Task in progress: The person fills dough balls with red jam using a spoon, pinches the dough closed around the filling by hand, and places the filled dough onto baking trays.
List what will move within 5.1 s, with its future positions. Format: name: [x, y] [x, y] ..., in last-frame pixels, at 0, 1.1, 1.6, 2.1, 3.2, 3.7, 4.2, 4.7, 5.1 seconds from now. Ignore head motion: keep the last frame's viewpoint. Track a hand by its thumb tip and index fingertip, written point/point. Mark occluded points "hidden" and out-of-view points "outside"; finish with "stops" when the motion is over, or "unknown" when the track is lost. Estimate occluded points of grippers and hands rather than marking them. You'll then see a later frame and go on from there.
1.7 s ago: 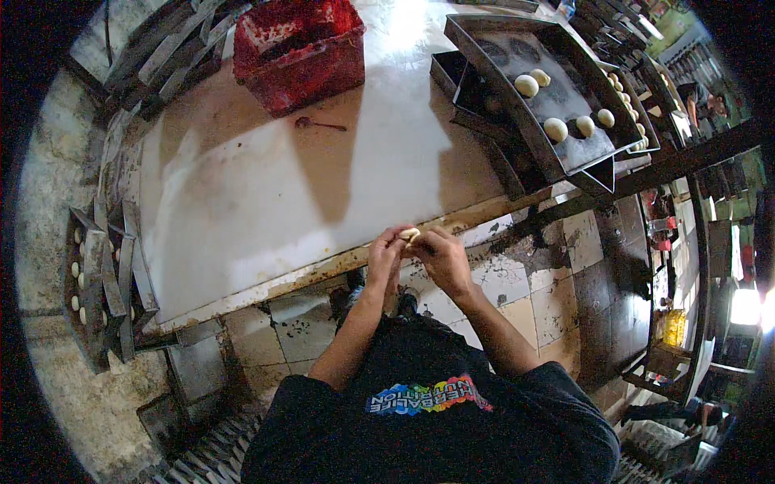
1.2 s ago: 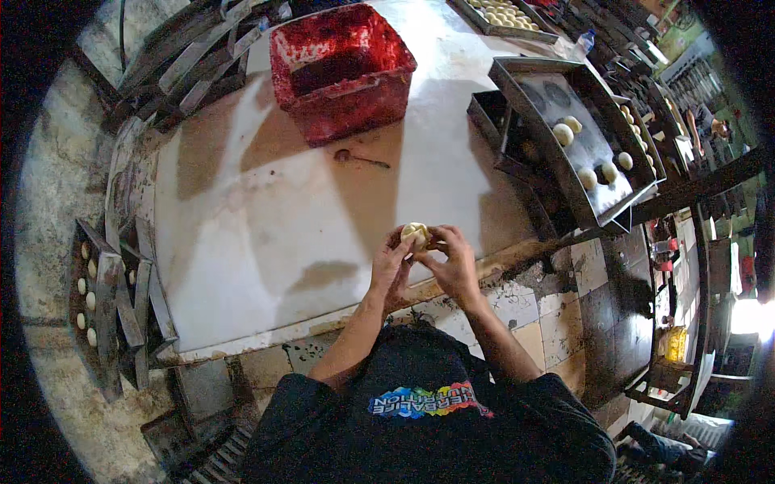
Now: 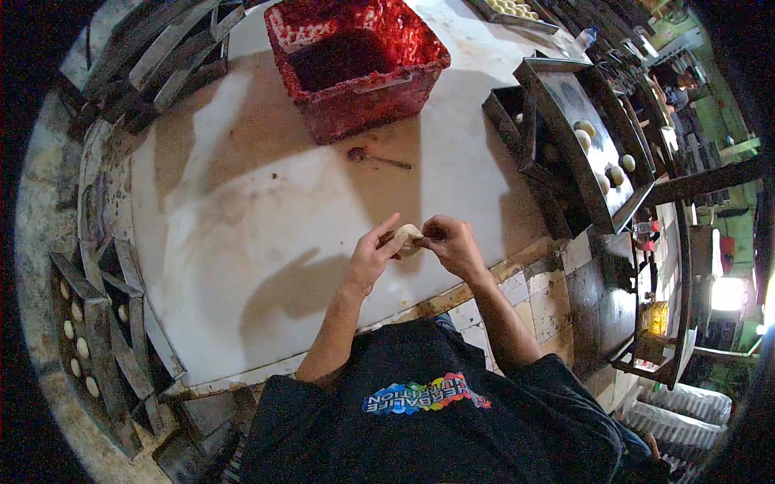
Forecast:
metal spoon: [377, 159] [377, 159] [377, 159] [377, 159] [377, 159] [377, 159] [374, 155] [357, 48] [375, 70]
pale dough ball: [406, 238] [414, 235] [423, 215] [569, 215] [612, 127] stops
pale dough ball: [585, 128] [585, 128] [585, 128] [585, 128] [603, 91] [630, 124] [392, 218] [371, 228] [352, 200]
left hand: [399, 239]/[397, 216] [408, 250]/[403, 235] [363, 246]/[365, 237] [394, 215]/[396, 210] [606, 94]/[603, 84] [632, 141]/[636, 127] [376, 214]/[385, 210] [346, 210]/[362, 214] [342, 197]/[345, 191]
right hand: [424, 239]/[425, 230] [429, 228]/[414, 223] [423, 219]/[430, 203] [567, 230]/[549, 202] [614, 115]/[610, 107] [652, 95]/[611, 77] [389, 161]/[390, 156] [393, 47]/[391, 46] [383, 79]/[383, 81]

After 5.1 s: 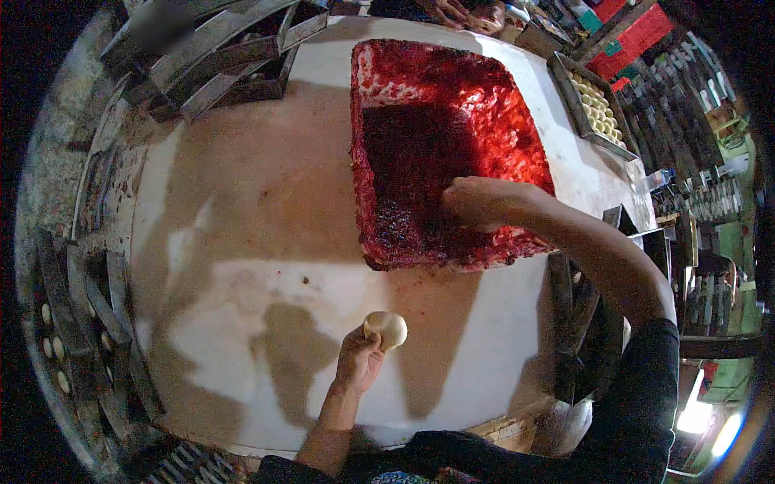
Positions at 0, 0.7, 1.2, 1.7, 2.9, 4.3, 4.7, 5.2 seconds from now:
metal spoon: [476, 227] [487, 292] [436, 295] [421, 300] stops
pale dough ball: [385, 329] [462, 295] [401, 341] [414, 365] [494, 406] [424, 369] [422, 373] [418, 368]
left hand: [378, 336]/[381, 322] [436, 302]/[462, 289] [394, 379]/[400, 344] [415, 388]/[413, 363] [496, 416]/[498, 408] [418, 387]/[424, 370] [422, 384]/[433, 370] [421, 383]/[423, 371]
right hand: [471, 213]/[469, 213] [523, 295]/[514, 292] [438, 302]/[435, 292] [451, 390]/[436, 375] [502, 432]/[512, 429] [437, 387]/[440, 381] [437, 385]/[443, 376] [426, 400]/[438, 389]

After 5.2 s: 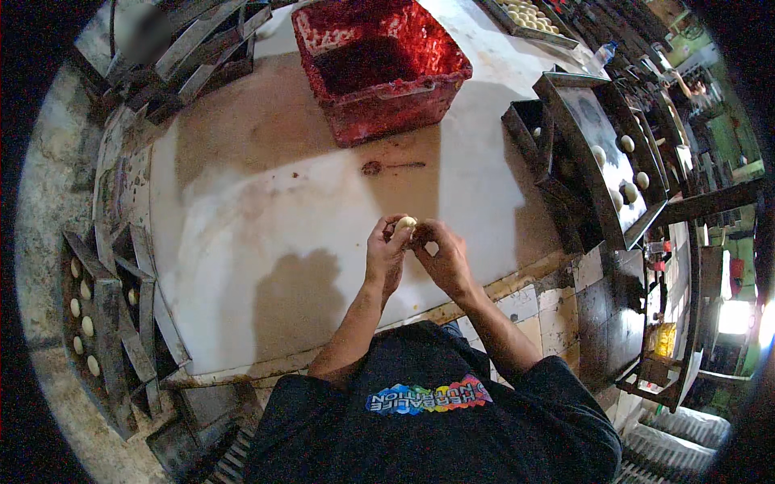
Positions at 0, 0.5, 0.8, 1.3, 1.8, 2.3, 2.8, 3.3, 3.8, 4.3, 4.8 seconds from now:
pale dough ball: [406, 226] [410, 235] [427, 224] [472, 241] [469, 235] [553, 186] [618, 144] [614, 147] stops
pale dough ball: hidden hidden hidden hidden hidden hidden hidden hidden [636, 195] [624, 174] [694, 138]
left hand: [405, 226]/[406, 219] [408, 231]/[417, 219] [415, 233]/[402, 210] [412, 243]/[419, 221] [427, 247]/[430, 238] [581, 136]/[584, 136] [584, 148]/[587, 140] [586, 148]/[587, 143] [530, 161]/[518, 148] [534, 217]/[522, 208] [644, 152]/[631, 125]
right hand: [415, 242]/[421, 225] [417, 235]/[419, 221] [436, 228]/[432, 224] [467, 243]/[481, 223] [465, 237]/[467, 228] [468, 271]/[465, 259] [619, 151]/[616, 137] [603, 156]/[600, 135] [642, 178]/[641, 169] [621, 183]/[618, 171] [680, 146]/[680, 141]

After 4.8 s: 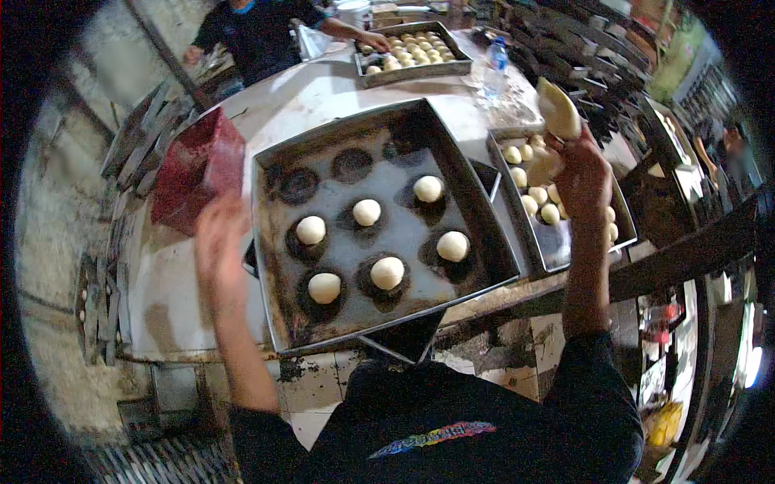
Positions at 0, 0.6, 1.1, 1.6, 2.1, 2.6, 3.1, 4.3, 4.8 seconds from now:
metal spoon: [204, 254] [204, 254] [204, 254] [204, 254] [204, 254] [204, 254] [204, 254] [213, 250] [200, 221]
pale dough ball: [558, 111] [145, 297] [179, 297] [217, 369] [218, 412] [201, 438] [191, 398] [205, 299] [196, 282]
pale dough ball: hidden hidden hidden [514, 42] hidden hidden hidden [374, 159] [374, 159]
left hand: [236, 230]/[228, 199] [146, 296]/[144, 270] [170, 307]/[187, 276] [212, 375]/[205, 357] [237, 400]/[232, 379] [210, 436]/[203, 429] [184, 409]/[185, 399] [201, 303]/[203, 295] [189, 284]/[199, 275]
right hand: [553, 151]/[552, 140] [514, 178]/[516, 163] [540, 195]/[540, 188] [505, 77]/[500, 65] [226, 403]/[214, 395] [203, 423]/[199, 420] [213, 388]/[209, 385] [227, 259]/[226, 251] [210, 181]/[215, 181]

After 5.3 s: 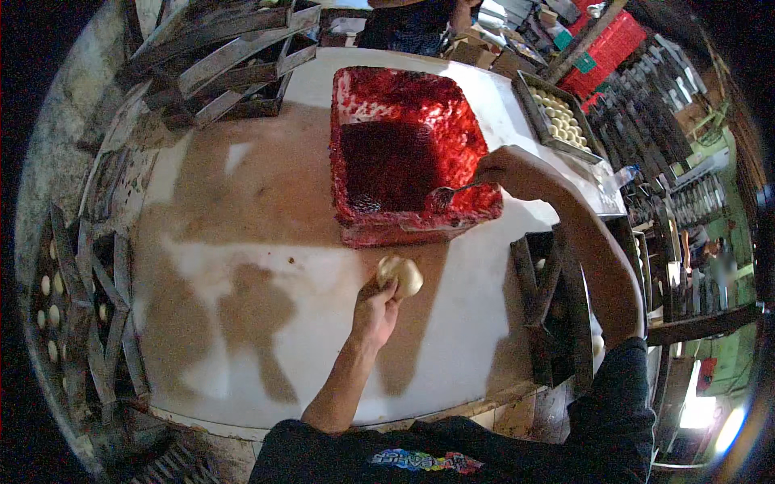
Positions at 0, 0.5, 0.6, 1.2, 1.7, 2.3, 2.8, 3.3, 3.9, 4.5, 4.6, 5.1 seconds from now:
metal spoon: [458, 190] [430, 278] [420, 276] [407, 274] [407, 274] [407, 274] [407, 274] [407, 274] [407, 274] hidden hidden hidden
pale dough ball: [400, 276] [411, 294] [400, 307] [393, 342] [429, 376] [456, 409] [446, 354] [451, 318] [525, 352] [603, 383] [620, 346] [584, 251]
pale dough ball: [604, 254] [604, 254] [604, 254] [604, 254] [604, 254] [604, 254] [604, 254] [604, 254] [604, 254] [590, 237] [605, 227] [505, 300]
left hand: [387, 284]/[387, 267] [379, 278]/[405, 274] [366, 296]/[391, 289] [388, 339]/[390, 321] [421, 379]/[429, 361] [445, 395]/[454, 392] [433, 379]/[424, 345] [383, 339]/[391, 326] [505, 307]/[506, 298] [592, 241]/[591, 230] [603, 212]/[601, 212] [500, 304]/[502, 275]
right hand: [478, 186]/[473, 187] [454, 276]/[449, 272] [439, 277]/[433, 273] [408, 355]/[405, 339] [435, 375]/[442, 363] [458, 404]/[467, 396] [455, 347]/[451, 337] [447, 319]/[454, 314] [428, 356]/[432, 345] [596, 390]/[594, 369] [609, 350]/[606, 329] [599, 227]/[598, 217]

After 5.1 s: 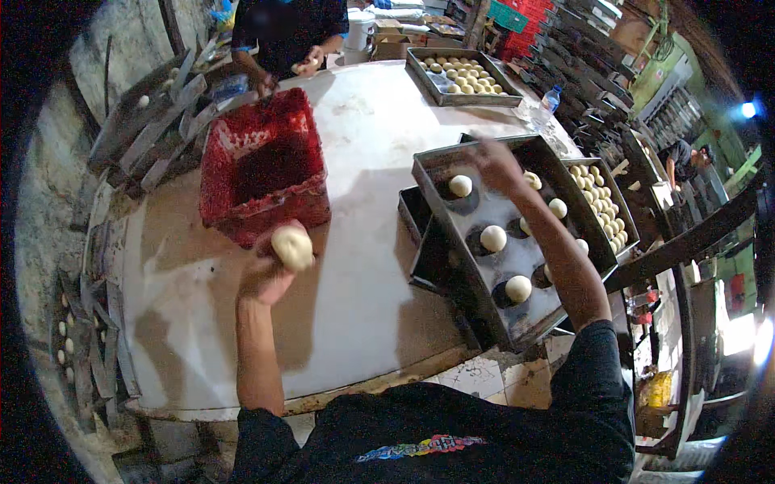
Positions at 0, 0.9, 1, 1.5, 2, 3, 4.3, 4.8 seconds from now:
metal spoon: hidden [298, 255] [303, 254] [269, 173] [280, 203] [303, 254] [264, 273] [264, 273]
pale dough ball: [292, 247] [286, 330] [287, 333] [268, 330] [243, 298] [238, 279] [260, 312] [269, 323]
left hand: [286, 252]/[295, 228] [277, 327]/[290, 327] [281, 329]/[292, 329] [260, 317]/[275, 328] [245, 303]/[250, 290] [236, 295]/[241, 275] [258, 315]/[259, 304] [269, 322]/[274, 311]
right hand: [464, 151]/[468, 141] [315, 262]/[312, 252] [318, 260]/[314, 252] [282, 168]/[283, 169] [308, 185]/[307, 184] [317, 261]/[312, 253] [272, 317]/[279, 308] [270, 318]/[273, 313]

